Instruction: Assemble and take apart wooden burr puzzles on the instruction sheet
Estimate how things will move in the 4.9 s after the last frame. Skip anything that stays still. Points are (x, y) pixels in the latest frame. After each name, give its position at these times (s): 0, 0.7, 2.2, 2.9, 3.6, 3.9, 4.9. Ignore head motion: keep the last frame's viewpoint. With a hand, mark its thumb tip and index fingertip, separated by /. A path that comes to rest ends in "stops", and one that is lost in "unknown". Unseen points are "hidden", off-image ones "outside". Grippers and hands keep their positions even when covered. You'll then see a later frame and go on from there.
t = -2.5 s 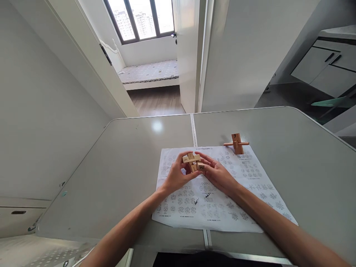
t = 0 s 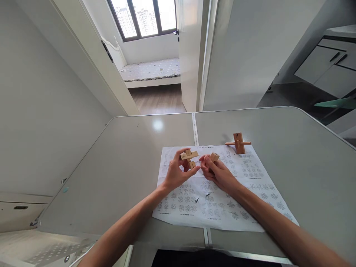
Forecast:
light wooden block burr puzzle: (189, 158) (183, 154) (193, 161) (192, 161) (195, 164) (196, 165) (198, 172)
light wooden notched puzzle piece: (214, 158) (195, 157) (201, 165) (200, 164) hidden hidden hidden
left hand: (200, 168)/(190, 151) (194, 158)/(185, 147) (203, 172)/(195, 153) (203, 173)/(194, 152) (204, 177)/(198, 157) (205, 180)/(199, 158) (205, 189)/(203, 165)
right hand: (205, 157)/(200, 162) (199, 162)/(194, 164) (199, 167)/(192, 159) (201, 164)/(195, 161) unknown

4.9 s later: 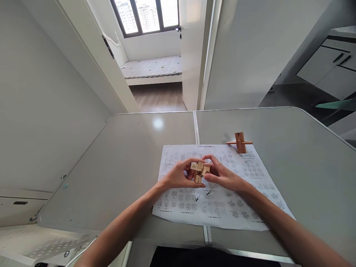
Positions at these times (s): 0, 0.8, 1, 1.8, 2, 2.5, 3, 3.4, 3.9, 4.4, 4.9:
left hand: (206, 187)/(205, 163) (196, 163)/(201, 159) (196, 163)/(202, 160) (195, 161)/(200, 157) (197, 162)/(200, 160) (206, 180)/(202, 155) (207, 183)/(207, 161) (206, 179)/(203, 157) (206, 180)/(203, 157) (206, 182)/(205, 163) (207, 181)/(203, 158)
right hand: (203, 175)/(200, 162) (200, 173)/(195, 166) (199, 175)/(194, 165) (200, 170)/(196, 163) (198, 173)/(194, 166) (203, 166)/(198, 167) (201, 175)/(193, 171) (208, 161)/(196, 160) (203, 164)/(203, 168) (203, 166)/(209, 174) (204, 161)/(212, 178)

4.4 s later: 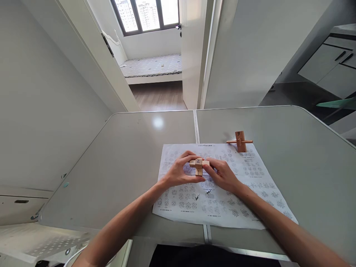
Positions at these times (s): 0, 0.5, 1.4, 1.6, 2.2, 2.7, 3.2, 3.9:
light wooden block burr puzzle: (199, 165) (199, 165) (214, 146) (224, 145) (228, 147) stops
left hand: (206, 181)/(204, 162) (207, 180)/(203, 157) (199, 162)/(195, 149) (199, 163)/(196, 151) (199, 165)/(201, 157) (199, 168)/(203, 163) stops
right hand: (203, 165)/(209, 173) (204, 160)/(212, 177) (216, 148)/(217, 154) (221, 146)/(224, 150) (218, 147)/(219, 154) (211, 153)/(214, 159) stops

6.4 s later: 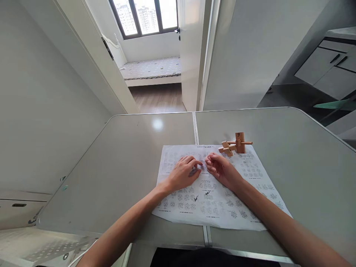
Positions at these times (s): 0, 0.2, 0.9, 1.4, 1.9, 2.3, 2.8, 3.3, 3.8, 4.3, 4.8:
right hand: (209, 155)/(212, 161) (209, 155)/(212, 161) (209, 155)/(212, 161) (209, 155)/(212, 161) (209, 155)/(212, 162) (217, 151)/(217, 161) (241, 140)/(237, 152) (247, 139)/(242, 145) (250, 140)/(243, 142) (249, 142)/(245, 144) (242, 140)/(240, 142)

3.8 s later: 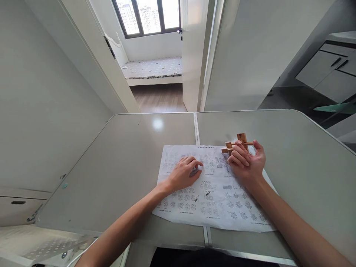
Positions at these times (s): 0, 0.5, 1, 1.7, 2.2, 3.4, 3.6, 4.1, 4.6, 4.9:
brown flat-slat wooden cross puzzle: (243, 143) (245, 142) (244, 142) (232, 142) (207, 156) (202, 161) stops
left hand: (200, 170)/(203, 168) (200, 170)/(203, 168) (200, 170)/(203, 168) (200, 170)/(203, 168) (200, 171)/(199, 170) (198, 170)/(200, 158) (198, 171)/(201, 158) (206, 182)/(196, 146) (205, 179)/(199, 149) (205, 179)/(199, 149)
right hand: (252, 141)/(245, 143) (250, 143)/(246, 145) (244, 141)/(241, 143) (225, 148)/(224, 153) (211, 162)/(213, 169) (208, 165)/(203, 167) (208, 166)/(202, 166) (207, 166)/(202, 166) (207, 167)/(206, 171) (206, 167)/(208, 173)

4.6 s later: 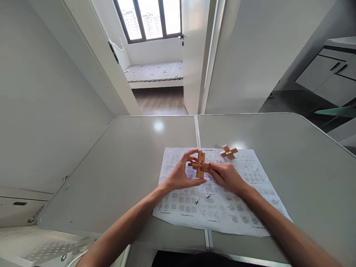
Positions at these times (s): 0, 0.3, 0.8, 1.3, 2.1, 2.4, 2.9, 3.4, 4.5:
left hand: (206, 182)/(200, 151) (206, 181)/(200, 152) (207, 182)/(200, 153) (205, 176)/(197, 152) (204, 174)/(196, 153) (204, 175)/(195, 152) (208, 181)/(200, 158) (209, 187)/(203, 160) (206, 178)/(210, 173)
right hand: (208, 169)/(207, 173) (207, 169)/(209, 175) (207, 169)/(210, 176) (206, 167)/(213, 177) (206, 168)/(213, 177) (206, 167)/(212, 177) (208, 165)/(207, 168) (207, 166)/(212, 174) (208, 162)/(213, 171)

